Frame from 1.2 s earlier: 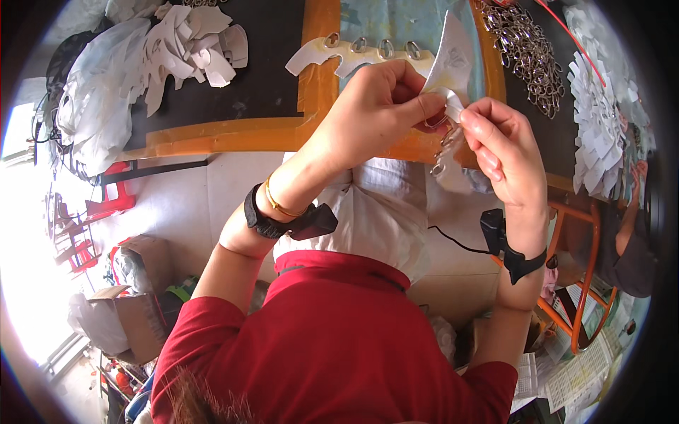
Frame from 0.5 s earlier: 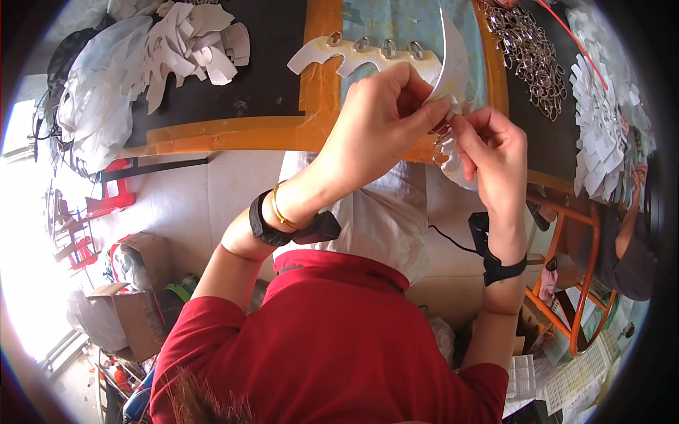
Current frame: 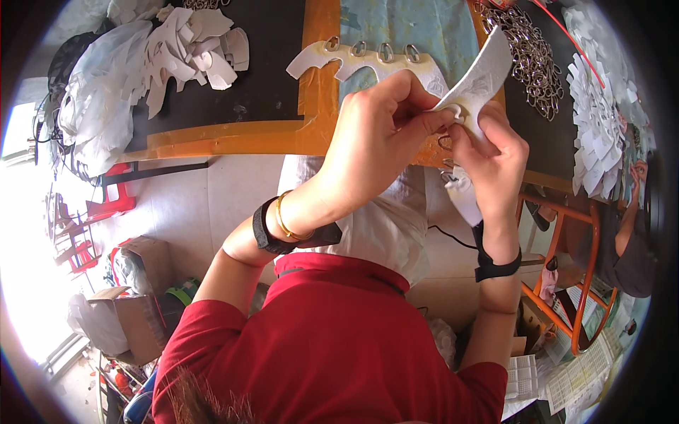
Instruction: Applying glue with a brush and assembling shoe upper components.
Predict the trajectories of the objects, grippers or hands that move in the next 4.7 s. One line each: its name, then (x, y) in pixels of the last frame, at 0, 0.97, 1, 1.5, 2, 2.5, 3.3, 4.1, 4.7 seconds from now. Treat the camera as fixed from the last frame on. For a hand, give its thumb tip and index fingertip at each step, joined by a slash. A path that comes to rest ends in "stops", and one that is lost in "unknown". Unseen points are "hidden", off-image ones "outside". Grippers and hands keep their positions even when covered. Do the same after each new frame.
white shoe upper piece with metal rings: (469, 119) (461, 124) (461, 123) (467, 111) (460, 110) (473, 119) (464, 143) (477, 125) (476, 121)
left hand: (436, 121)/(425, 111) (441, 104)/(442, 110) (439, 97)/(445, 110) (454, 108)/(441, 106) (463, 122)/(446, 104) (458, 125)/(449, 116) (451, 110)/(453, 106) (458, 136)/(454, 126) (460, 125)/(450, 115)
right hand: (450, 132)/(465, 129) (450, 134)/(463, 143) (449, 136)/(461, 140) (470, 132)/(484, 128) (470, 130)/(482, 125) (464, 137)/(474, 114) (488, 131)/(487, 125) (477, 143)/(489, 140) (464, 130)/(494, 124)

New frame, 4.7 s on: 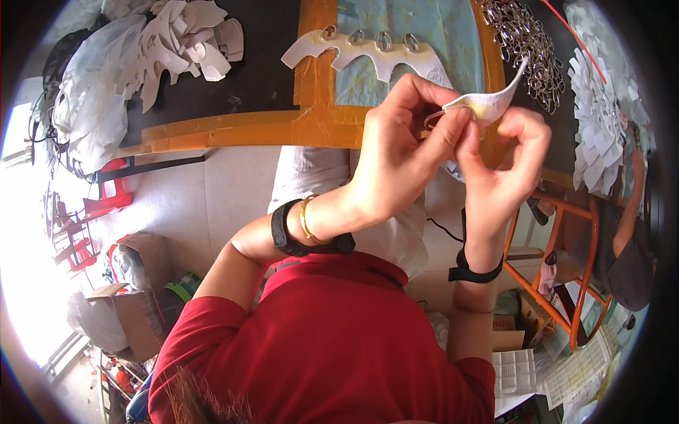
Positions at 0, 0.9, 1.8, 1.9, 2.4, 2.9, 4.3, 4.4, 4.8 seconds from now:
white shoe upper piece with metal rings: (477, 112) (463, 168) (471, 155) (479, 154) (458, 191) (454, 164) (445, 143) (446, 148) (451, 165)
left hand: (461, 116)/(451, 105) (468, 128)/(473, 129) (468, 150)/(458, 137) (469, 154)/(457, 139) (477, 170)/(475, 160) (464, 144)/(461, 127) (472, 129)/(458, 102) (472, 127)/(458, 105) (474, 103)/(481, 122)
right hand: (465, 122)/(497, 116) (476, 143)/(466, 127) (489, 144)/(501, 120) (492, 145)/(501, 131) (508, 164)/(486, 164) (484, 139)/(487, 148) (482, 138)/(473, 118) (473, 135)/(469, 121) (491, 141)/(470, 127)

